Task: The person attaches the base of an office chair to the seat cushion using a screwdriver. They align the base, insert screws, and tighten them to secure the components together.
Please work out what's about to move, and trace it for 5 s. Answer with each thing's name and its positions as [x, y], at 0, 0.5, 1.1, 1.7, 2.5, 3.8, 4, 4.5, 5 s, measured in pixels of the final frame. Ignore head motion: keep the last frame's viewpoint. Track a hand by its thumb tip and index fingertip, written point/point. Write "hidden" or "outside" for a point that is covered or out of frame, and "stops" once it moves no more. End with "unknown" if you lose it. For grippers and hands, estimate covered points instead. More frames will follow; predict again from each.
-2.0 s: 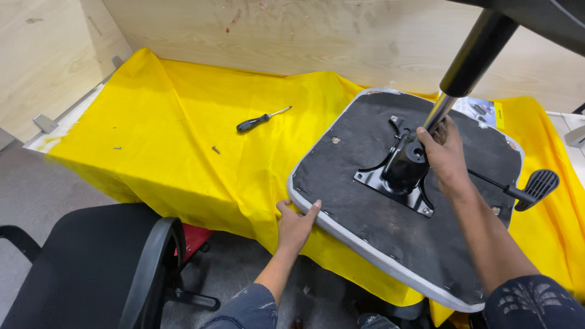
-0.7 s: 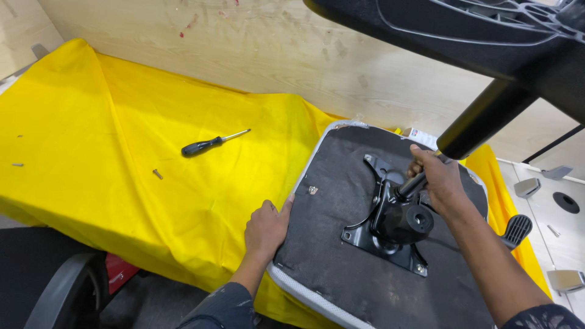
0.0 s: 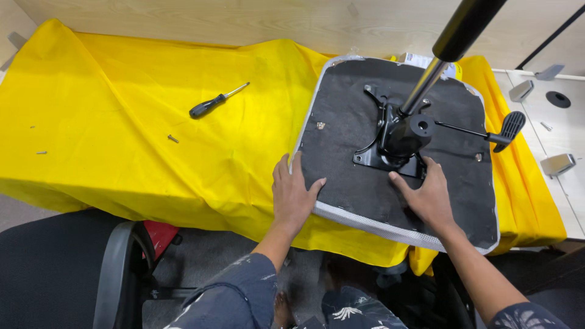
black-handled screwdriver: [218, 101] [218, 101] [218, 101] [218, 101] [218, 101] [225, 115] [228, 116] [283, 114] [396, 128]
left hand: [324, 182]/[298, 155] [375, 180]/[353, 148] [374, 176]/[355, 151] [364, 170]/[358, 155] [353, 166]/[356, 159] [213, 133]/[199, 116] [217, 135]/[206, 128] [269, 119]/[267, 136] [340, 153]/[332, 133]
right hand: [391, 176]/[427, 153] [384, 152]/[429, 141] [384, 143]/[408, 139] [387, 148]/[405, 149] [385, 150]/[404, 149] [242, 158]/[243, 154] [247, 158]/[247, 160] [279, 142]/[279, 109] [400, 105]/[391, 119]

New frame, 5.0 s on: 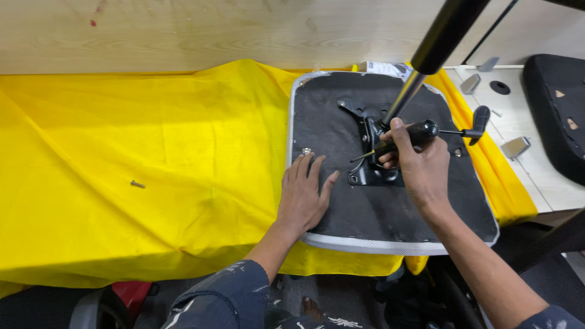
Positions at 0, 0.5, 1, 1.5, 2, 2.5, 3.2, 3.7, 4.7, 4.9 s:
black-handled screwdriver: [391, 145] [380, 145] [385, 149] [392, 150] [395, 145] [393, 151] [413, 176] [403, 186] [288, 164] [279, 166]
left hand: [336, 178]/[322, 157] [333, 191]/[326, 165] [333, 190]/[325, 165] [333, 190]/[325, 166] [333, 190]/[325, 166] [333, 189]/[324, 165] [333, 190]/[324, 167] [331, 187]/[323, 164] [144, 197]/[128, 193] [148, 201]/[136, 187]
right hand: [395, 124]/[385, 138] [369, 137]/[371, 150] [374, 151]/[374, 160] [384, 146]/[382, 152] [389, 136]/[388, 144] [382, 147]/[380, 155] [425, 165]/[422, 167] [428, 187]/[423, 185] [293, 163]/[291, 160] [288, 168]/[283, 167]

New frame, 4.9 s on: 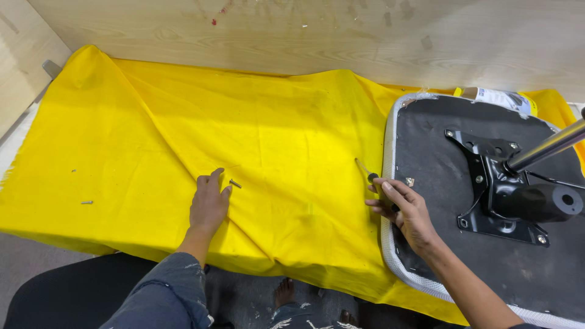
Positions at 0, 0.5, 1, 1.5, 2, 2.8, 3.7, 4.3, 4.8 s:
black-handled screwdriver: [377, 183] [376, 181] [380, 187] [449, 210] [502, 209] [494, 211] stops
dark metal screw: [235, 184] [241, 177] [276, 169] [406, 184] [512, 213] [522, 219] [506, 218] [507, 219] [501, 217]
left hand: [228, 189]/[219, 173] [240, 182]/[239, 178] [271, 167]/[267, 167] [381, 177]/[373, 170] [470, 203]/[465, 192] [476, 218]/[478, 209] [473, 218]/[466, 195] [477, 221]/[463, 194] [468, 217]/[459, 196]
right hand: [385, 186]/[375, 182] [383, 188]/[374, 184] [392, 197]/[379, 192] [459, 232]/[459, 221] [508, 234]/[515, 215] [502, 236]/[510, 217] stops

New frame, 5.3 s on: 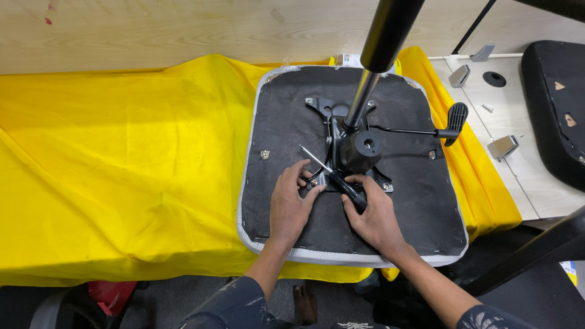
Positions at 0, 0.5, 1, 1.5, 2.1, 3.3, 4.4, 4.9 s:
black-handled screwdriver: [335, 177] [334, 177] [334, 176] [334, 178] [333, 178] [365, 156] [337, 151] [332, 151]
left hand: [324, 190]/[309, 164] [315, 186]/[307, 164] [318, 191]/[311, 164] [315, 186]/[318, 191] [311, 183]/[314, 187] [318, 189]/[309, 173] stops
right hand: [344, 199]/[349, 181] [343, 198]/[349, 179] [342, 198]/[348, 180] [343, 198]/[349, 180] [342, 198]/[348, 180] [368, 159]/[386, 137] [335, 149]/[338, 123] [331, 141]/[337, 116]

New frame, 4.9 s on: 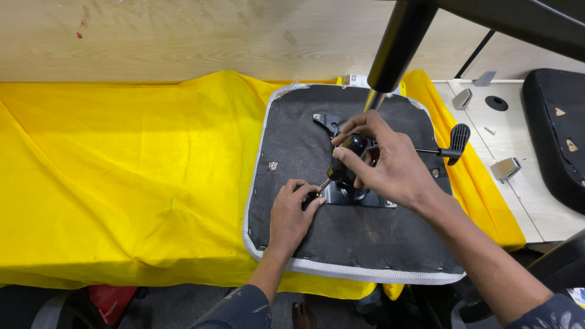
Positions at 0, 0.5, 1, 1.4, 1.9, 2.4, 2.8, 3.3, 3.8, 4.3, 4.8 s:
right hand: [340, 156]/[347, 134] [336, 161]/[331, 135] [338, 158]/[345, 136] [343, 157]/[355, 136] [335, 166]/[348, 141] [335, 160]/[343, 136] [338, 160]/[342, 136] [335, 157]/[347, 139] [334, 159]/[337, 131] [335, 157]/[338, 131] [342, 158]/[336, 139]

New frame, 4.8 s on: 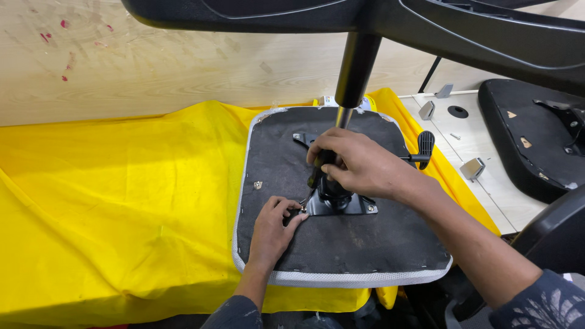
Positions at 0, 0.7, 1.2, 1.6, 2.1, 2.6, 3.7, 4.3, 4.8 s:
right hand: [318, 171]/[311, 155] [317, 174]/[316, 154] [320, 176]/[312, 154] [321, 175]/[319, 151] [316, 174]/[309, 156] [320, 181]/[311, 159] [331, 171]/[323, 152] [328, 171]/[316, 156] [331, 167]/[317, 151]

